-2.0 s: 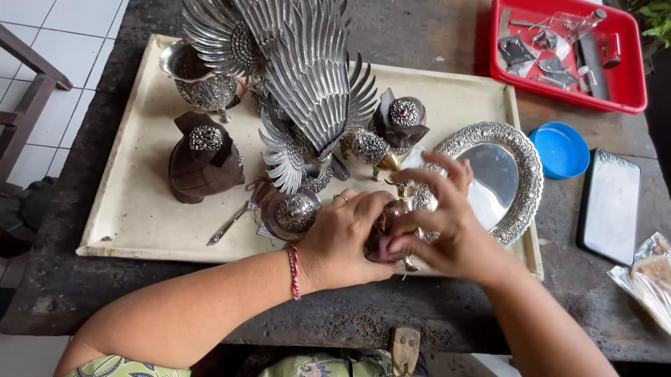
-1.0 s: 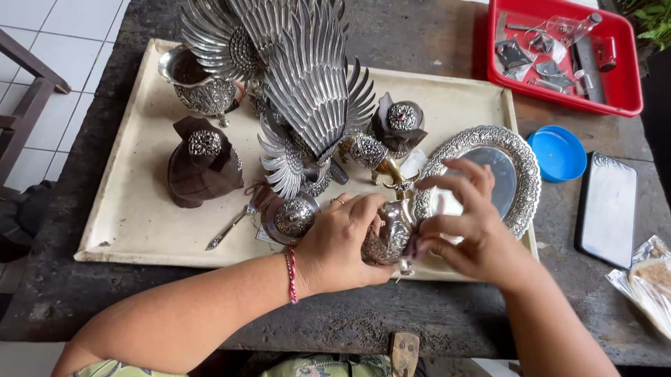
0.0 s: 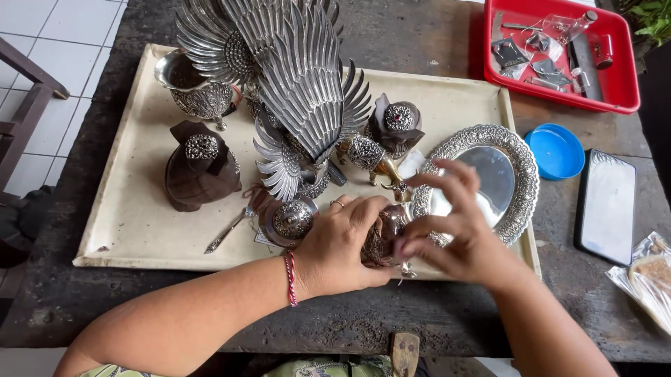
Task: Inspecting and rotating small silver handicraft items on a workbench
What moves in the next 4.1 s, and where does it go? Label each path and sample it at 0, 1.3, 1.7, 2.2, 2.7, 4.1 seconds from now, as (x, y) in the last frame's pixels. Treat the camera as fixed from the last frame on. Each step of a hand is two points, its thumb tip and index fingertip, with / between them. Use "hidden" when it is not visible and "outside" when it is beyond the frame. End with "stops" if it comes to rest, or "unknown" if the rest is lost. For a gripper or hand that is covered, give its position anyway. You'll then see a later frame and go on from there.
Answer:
small dark purple polishing cloth: (398, 247) (397, 225) (399, 257) (385, 269) (411, 233) (390, 269)
left hand: (398, 274)/(387, 206) (390, 265)/(388, 206) (387, 266)/(384, 207) (396, 268)/(385, 206) (387, 271)/(384, 208) (395, 275)/(390, 201)
right hand: (400, 255)/(405, 243) (401, 239)/(412, 227) (395, 261)/(404, 246) (388, 272)/(399, 257) (413, 235)/(422, 227) (394, 267)/(406, 259)

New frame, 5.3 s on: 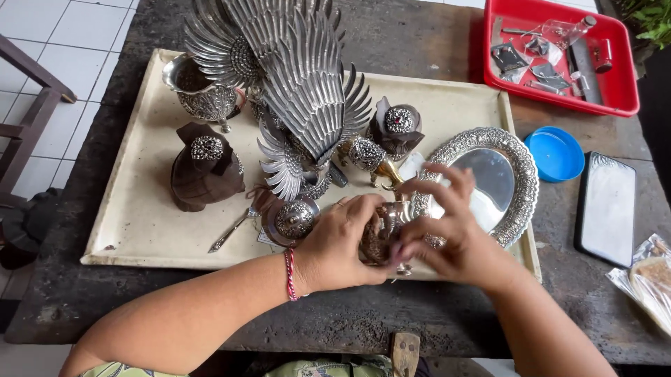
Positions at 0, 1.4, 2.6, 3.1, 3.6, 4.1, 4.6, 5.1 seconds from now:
small dark purple polishing cloth: (397, 253) (382, 250) (375, 262) (397, 251) (407, 239) (373, 268) (406, 240) (415, 224)
left hand: (393, 267)/(386, 206) (394, 272)/(374, 202) (397, 269)/(368, 199) (402, 260)/(368, 200) (399, 262)/(369, 204) (393, 274)/(373, 213) (396, 274)/(378, 215) (399, 276)/(378, 217)
right hand: (394, 258)/(403, 239) (391, 255)/(395, 238) (382, 260)/(391, 257) (396, 252)/(409, 240) (406, 245)/(417, 231) (381, 266)/(386, 254) (408, 236)/(422, 228) (421, 221)/(431, 215)

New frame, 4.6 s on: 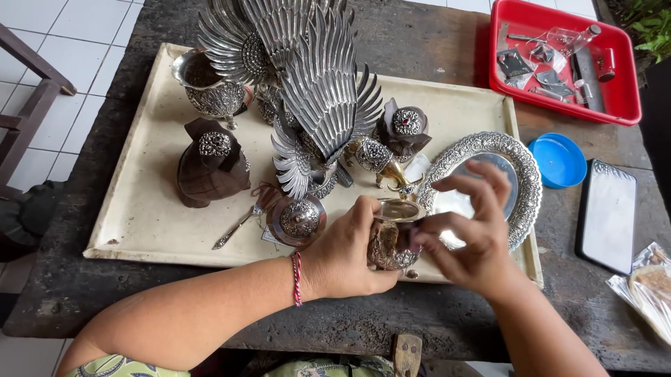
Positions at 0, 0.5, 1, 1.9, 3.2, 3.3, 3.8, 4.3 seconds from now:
small dark purple polishing cloth: (413, 241) (422, 225) (392, 262) (382, 263) (417, 238) (391, 263) (373, 266) (402, 256)
left hand: (401, 274)/(384, 216) (404, 276)/(384, 217) (400, 272)/(383, 215) (404, 273)/(379, 203) (403, 271)/(383, 210) (400, 270)/(385, 209) (397, 274)/(385, 215) (411, 274)/(377, 204)
right hand: (415, 237)/(429, 229) (428, 222)/(438, 217) (397, 259)/(403, 258) (394, 259)/(400, 257) (418, 234)/(425, 227) (406, 252)/(411, 252) (386, 260)/(389, 264) (406, 256)/(414, 250)

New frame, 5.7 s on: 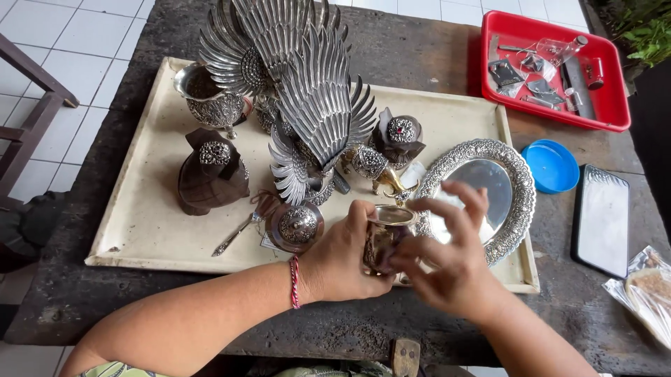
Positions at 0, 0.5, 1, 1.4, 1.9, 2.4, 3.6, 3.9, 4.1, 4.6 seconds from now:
small dark purple polishing cloth: (389, 260) (379, 275) (411, 245) (411, 239) (411, 237) (369, 273) (375, 269) (379, 269) (405, 250) (400, 252)
left hand: (395, 278)/(378, 222) (392, 282)/(378, 221) (387, 276)/(371, 215) (389, 277)/(372, 215) (396, 274)/(370, 208) (394, 274)/(374, 212) (395, 274)/(373, 213) (402, 276)/(374, 208) (398, 274)/(372, 210) (393, 281)/(378, 217)
right hand: (396, 255)/(407, 252) (383, 276)/(394, 267) (414, 239)/(422, 237) (415, 232)/(423, 229) (415, 235)/(424, 236) (382, 269)/(381, 269) (383, 266)/(390, 267) (390, 269)/(402, 262) (410, 253)/(421, 239) (407, 249)/(415, 246)

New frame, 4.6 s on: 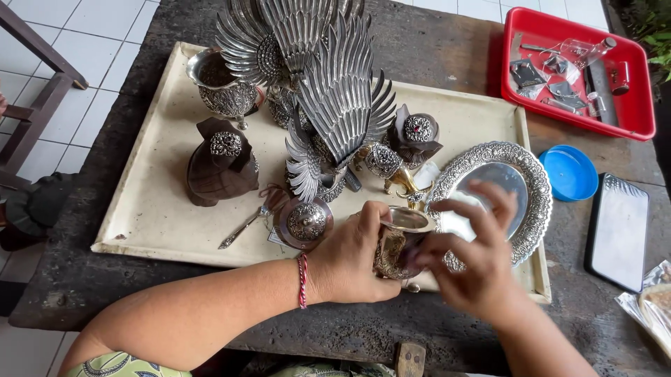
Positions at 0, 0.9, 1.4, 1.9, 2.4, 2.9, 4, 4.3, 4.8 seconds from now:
small dark purple polishing cloth: (412, 256) (386, 275) (406, 264) (430, 244) (405, 271) (380, 278) (386, 271) (417, 253) (388, 268)
right hand: (420, 254)/(428, 251) (402, 266)/(399, 267) (409, 258)/(417, 256) (431, 237)/(442, 230) (421, 262)/(416, 270) (392, 266)/(397, 273) (400, 261)/(396, 267) (417, 248)/(427, 246) (397, 262)/(400, 260)

